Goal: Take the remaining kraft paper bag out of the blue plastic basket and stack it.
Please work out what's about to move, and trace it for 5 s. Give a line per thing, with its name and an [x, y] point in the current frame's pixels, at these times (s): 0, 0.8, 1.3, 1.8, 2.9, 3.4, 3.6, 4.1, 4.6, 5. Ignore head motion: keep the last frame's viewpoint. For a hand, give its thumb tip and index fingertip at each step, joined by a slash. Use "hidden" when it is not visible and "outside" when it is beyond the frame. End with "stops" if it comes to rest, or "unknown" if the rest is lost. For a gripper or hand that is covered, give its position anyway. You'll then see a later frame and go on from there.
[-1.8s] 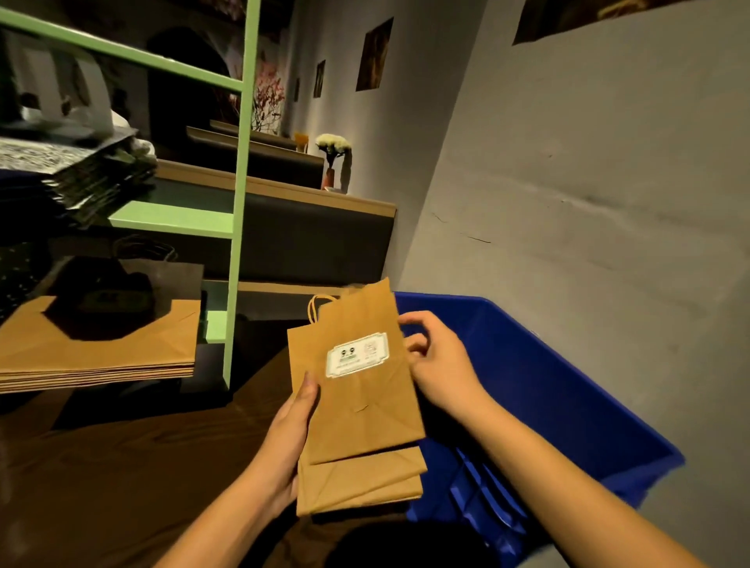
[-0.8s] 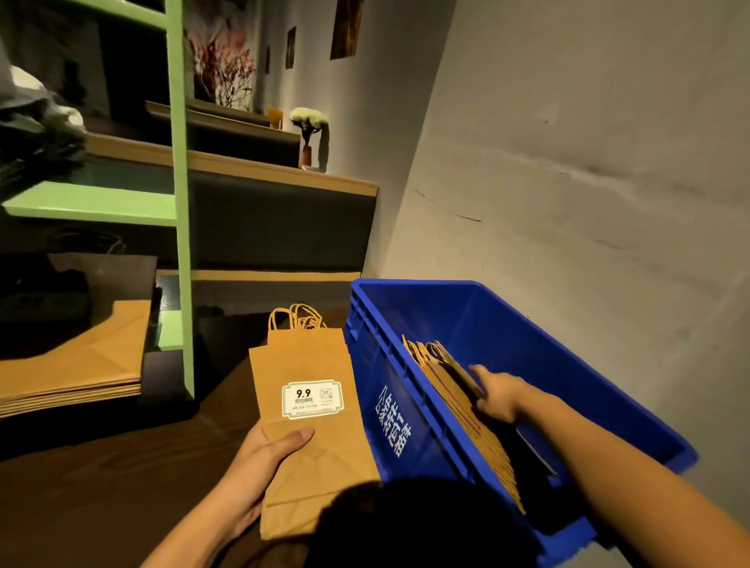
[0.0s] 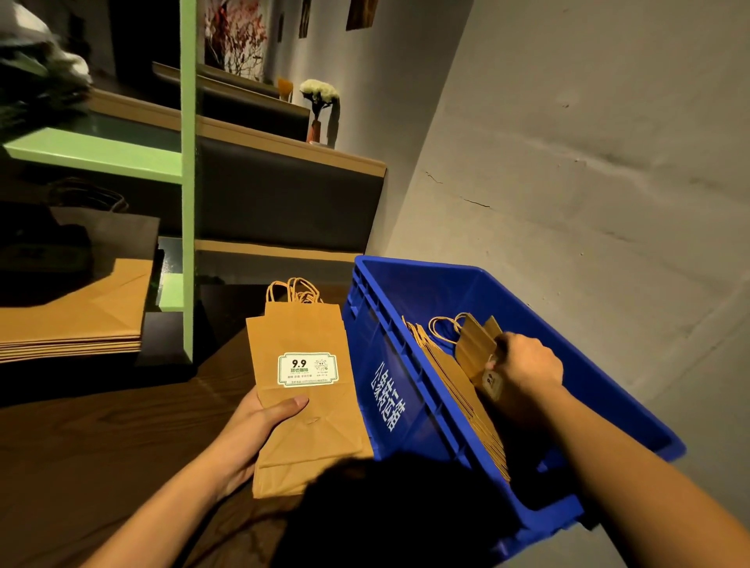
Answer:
stack of kraft paper bags: [308, 394] [303, 388] [284, 391] [291, 381] [288, 393] [291, 397] [294, 399] [294, 399] [293, 400] [287, 392]
small bunch of kraft paper bags: [495, 381] [461, 239] [334, 299] [290, 365] hidden hidden hidden hidden hidden hidden
small bunch of kraft paper bags: hidden hidden hidden hidden hidden [477, 393] [489, 382] [491, 373] [494, 385] [481, 336]
left hand: [306, 403]/[310, 379] [294, 374]/[300, 363] [281, 380]/[288, 362] [257, 365]/[282, 356] [292, 428]/[280, 378] [297, 421]/[290, 379] [300, 420]/[293, 379] [300, 419]/[290, 379] [296, 416]/[289, 378] [291, 416]/[283, 375]
right hand: [490, 360]/[502, 350] [495, 209]/[491, 225] [358, 264]/[361, 272] [301, 330]/[331, 290] [437, 294]/[439, 284] [460, 396]/[463, 376] [481, 370]/[480, 358] [477, 349]/[484, 340] [481, 370]/[488, 374] [510, 305]/[513, 309]

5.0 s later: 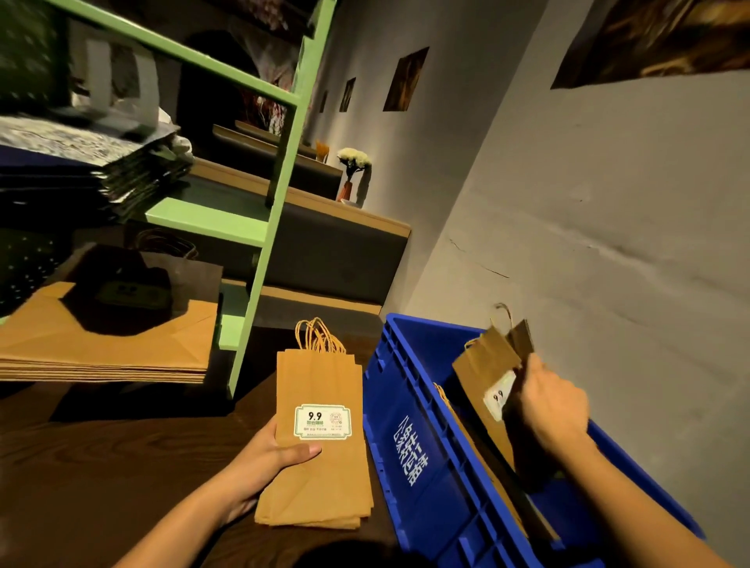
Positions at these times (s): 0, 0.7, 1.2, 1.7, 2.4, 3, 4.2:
stack of kraft paper bags: [320, 436] [314, 440] [316, 414] [312, 423] [322, 438] stops
small bunch of kraft paper bags: [502, 401] [388, 382] [398, 340] hidden hidden hidden hidden
small bunch of kraft paper bags: hidden hidden hidden hidden [500, 474] [501, 443] [502, 466]
left hand: [324, 459]/[316, 419] [325, 438]/[320, 408] [313, 422]/[311, 399] [305, 433]/[308, 409] [322, 448]/[317, 419] stops
right hand: [530, 374]/[532, 377] [420, 339]/[417, 346] [440, 319]/[441, 319] [396, 325]/[399, 310] [487, 447]/[485, 441] [494, 428]/[510, 419] [492, 452]/[499, 454]

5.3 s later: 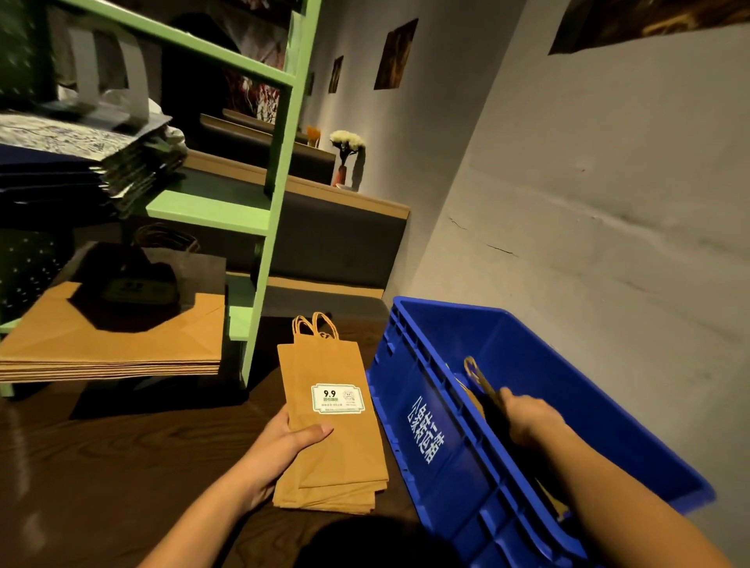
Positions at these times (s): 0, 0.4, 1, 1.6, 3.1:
stack of kraft paper bags: [332, 422] [334, 423] [338, 425] [338, 401] [265, 393]
small bunch of kraft paper bags: [516, 431] [525, 420] [518, 370] [422, 333] [371, 423]
left hand: [339, 430]/[326, 404] [335, 434]/[330, 405] [340, 435]/[330, 406] [344, 426]/[326, 379] [267, 468]/[262, 411]
right hand: [509, 428]/[507, 401] [525, 397]/[535, 386] [536, 347]/[541, 361] [481, 307]/[474, 311] [391, 455]/[401, 422]

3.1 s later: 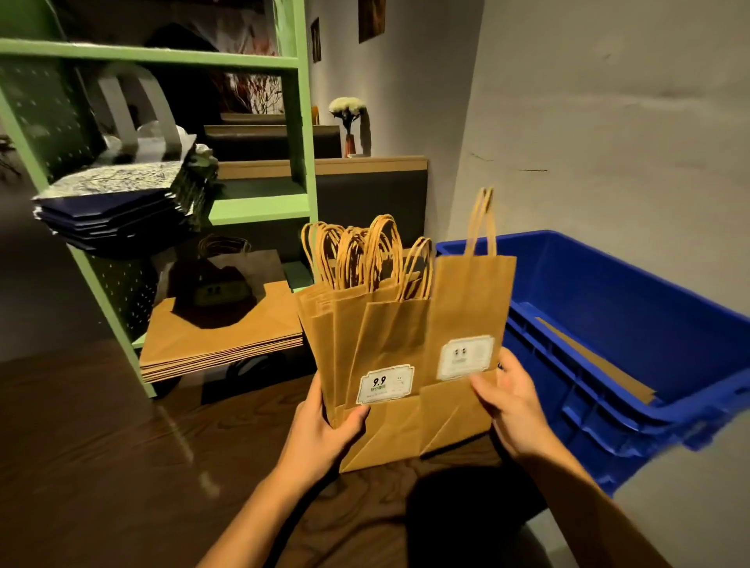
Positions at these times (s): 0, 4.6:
stack of kraft paper bags: [346, 351] [414, 381]
left hand: [364, 411]/[347, 366] [421, 404]/[417, 378]
right hand: [468, 380]/[470, 351] [562, 318]/[572, 317]

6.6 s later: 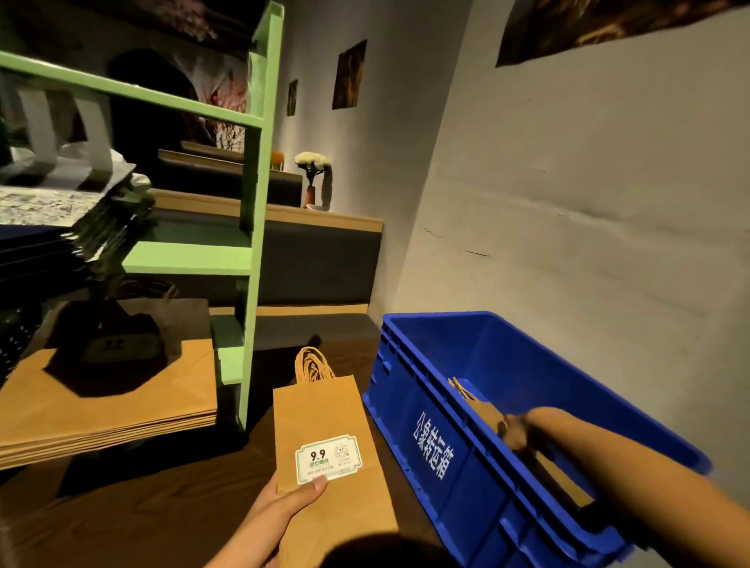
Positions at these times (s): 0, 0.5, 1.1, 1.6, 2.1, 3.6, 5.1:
stack of kraft paper bags: [332, 471] [337, 473] [335, 476] [335, 469] [303, 483] [337, 436] [311, 496]
small bunch of kraft paper bags: [516, 445] [514, 410] [502, 410] [519, 330] [374, 429] hidden hidden
left hand: [336, 503]/[326, 458] [333, 491]/[332, 461] [332, 495]/[330, 465] [340, 500]/[329, 456] [307, 470]/[321, 452] [329, 502]/[309, 445] [307, 493]/[276, 454]
right hand: [489, 455]/[513, 439] [515, 387]/[515, 376] [495, 407]/[504, 360] [530, 306]/[540, 298] [377, 398]/[387, 382] [332, 512]/[364, 462] [308, 539]/[344, 483]

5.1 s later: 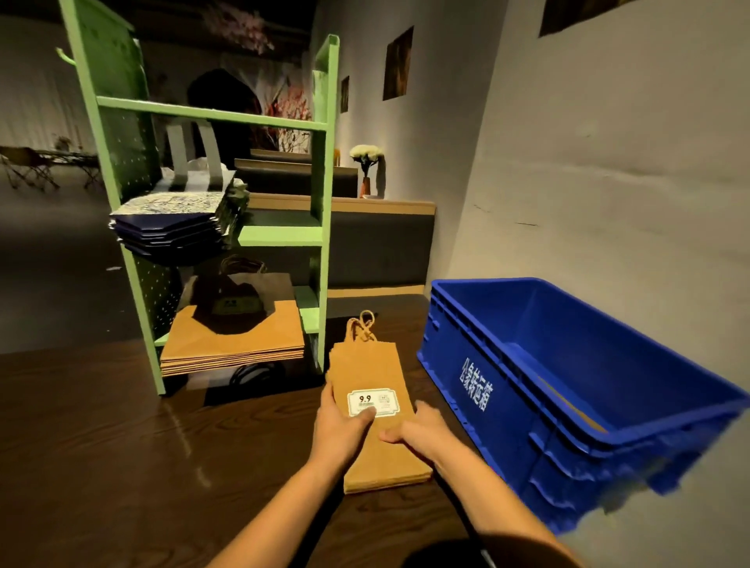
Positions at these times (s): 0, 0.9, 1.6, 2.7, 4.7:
stack of kraft paper bags: [375, 413] [419, 380] stops
small bunch of kraft paper bags: hidden [552, 390] [559, 352] [452, 334] [369, 427]
left hand: [372, 414]/[347, 386] [415, 377]/[372, 357] [383, 380]/[367, 360] [406, 330]/[406, 318] [344, 425]/[356, 404]
right hand: [373, 440]/[401, 414] [532, 409]/[532, 383] [563, 330]/[572, 330] [502, 296]/[505, 290] [540, 398]/[543, 397]

